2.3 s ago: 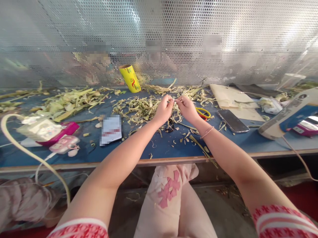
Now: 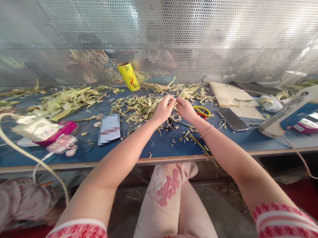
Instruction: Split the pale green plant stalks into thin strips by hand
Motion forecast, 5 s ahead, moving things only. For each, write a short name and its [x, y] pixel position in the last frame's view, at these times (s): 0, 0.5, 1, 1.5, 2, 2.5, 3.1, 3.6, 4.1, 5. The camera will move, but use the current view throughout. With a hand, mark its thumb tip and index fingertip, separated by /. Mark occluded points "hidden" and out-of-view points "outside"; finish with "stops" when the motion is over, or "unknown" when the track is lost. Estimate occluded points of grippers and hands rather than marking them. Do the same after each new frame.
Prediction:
left hand: [175, 99]/[173, 104] [179, 98]/[174, 105] [174, 97]/[171, 102] [179, 99]/[175, 104] [175, 106]/[174, 103] [175, 107]/[175, 107] [176, 106]/[175, 106] [180, 103]/[177, 106] [178, 106]/[177, 108] [179, 107]/[178, 105]
right hand: [176, 102]/[176, 105] [176, 99]/[180, 104] [175, 98]/[179, 104] [181, 94]/[181, 100] [181, 95]/[182, 100] [181, 95]/[183, 101] [180, 95]/[183, 101] [180, 95]/[183, 101] [181, 95]/[181, 100] [181, 93]/[181, 100]

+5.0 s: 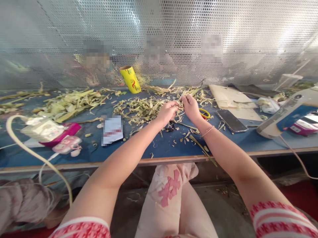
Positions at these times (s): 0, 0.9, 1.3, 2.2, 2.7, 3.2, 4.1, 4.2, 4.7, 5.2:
thin pale green plant stalk: [180, 102] [177, 101] [177, 102] [175, 102] [171, 103] [174, 101] [178, 107] [178, 107] [177, 103] [178, 101]
left hand: [179, 109]/[178, 107] [176, 101]/[175, 105] [179, 103]/[176, 109] [175, 99]/[174, 107] unknown
right hand: [182, 95]/[182, 102] [177, 101]/[180, 107] [178, 101]/[180, 105] [176, 100]/[178, 105] [174, 102]/[174, 105] [175, 99]/[176, 104] [175, 100]/[178, 105] [176, 100]/[179, 105] stops

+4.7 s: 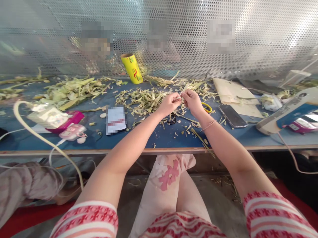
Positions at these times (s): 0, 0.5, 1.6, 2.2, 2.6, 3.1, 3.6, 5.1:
left hand: [182, 101]/[179, 103] [182, 95]/[177, 103] [178, 99]/[176, 100] [182, 98]/[181, 100] [181, 97]/[178, 100] [178, 93]/[175, 99] [174, 91]/[172, 96] [183, 100]/[180, 101]
right hand: [181, 92]/[183, 97] [180, 92]/[184, 99] [182, 92]/[185, 97] [183, 90]/[187, 96] [182, 91]/[186, 96] [182, 99]/[182, 98] [177, 96]/[180, 96] [181, 90]/[184, 94]

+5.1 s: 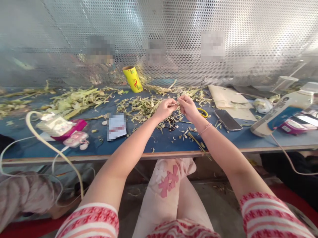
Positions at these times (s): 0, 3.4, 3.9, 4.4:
white plastic drink bottle with blue label: [282, 112] outside hidden hidden
white bottle cap: [310, 87] [231, 133] stops
right hand: [177, 97]/[180, 101] [228, 120]/[227, 130] [226, 122]/[224, 130] [227, 123]/[223, 131]

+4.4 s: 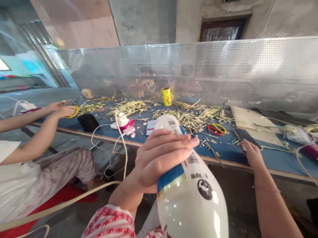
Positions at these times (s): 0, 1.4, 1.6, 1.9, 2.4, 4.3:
white plastic drink bottle with blue label: hidden [197, 204] [189, 200] [188, 213] [190, 196] [296, 139]
white bottle cap: [244, 147] hidden [206, 189] [204, 189] [200, 188] outside
right hand: [243, 139]/[240, 147] [205, 185]/[200, 186] [212, 195]/[199, 188] [211, 222]/[196, 201] [204, 183]/[200, 190] [283, 130]/outside

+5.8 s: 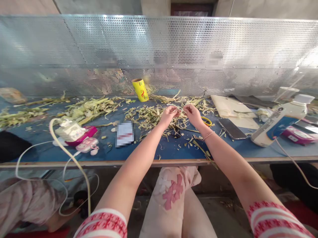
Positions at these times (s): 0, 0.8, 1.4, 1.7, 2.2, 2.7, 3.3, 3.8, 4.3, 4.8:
left hand: [179, 110]/[177, 109] [180, 107]/[181, 110] [180, 106]/[181, 106] [177, 104]/[177, 106] [178, 110]/[179, 104] [181, 111]/[181, 104] [177, 106]/[178, 106] [181, 110]/[180, 110] [181, 108]/[180, 109] [183, 114]/[183, 113]
right hand: [184, 109]/[184, 110] [184, 112]/[183, 113] [184, 110]/[180, 109] [182, 110]/[179, 110] [185, 108]/[184, 105] [182, 107]/[181, 106] [183, 108]/[177, 105] [178, 111]/[177, 109] [178, 112]/[178, 107] [179, 112]/[177, 106]

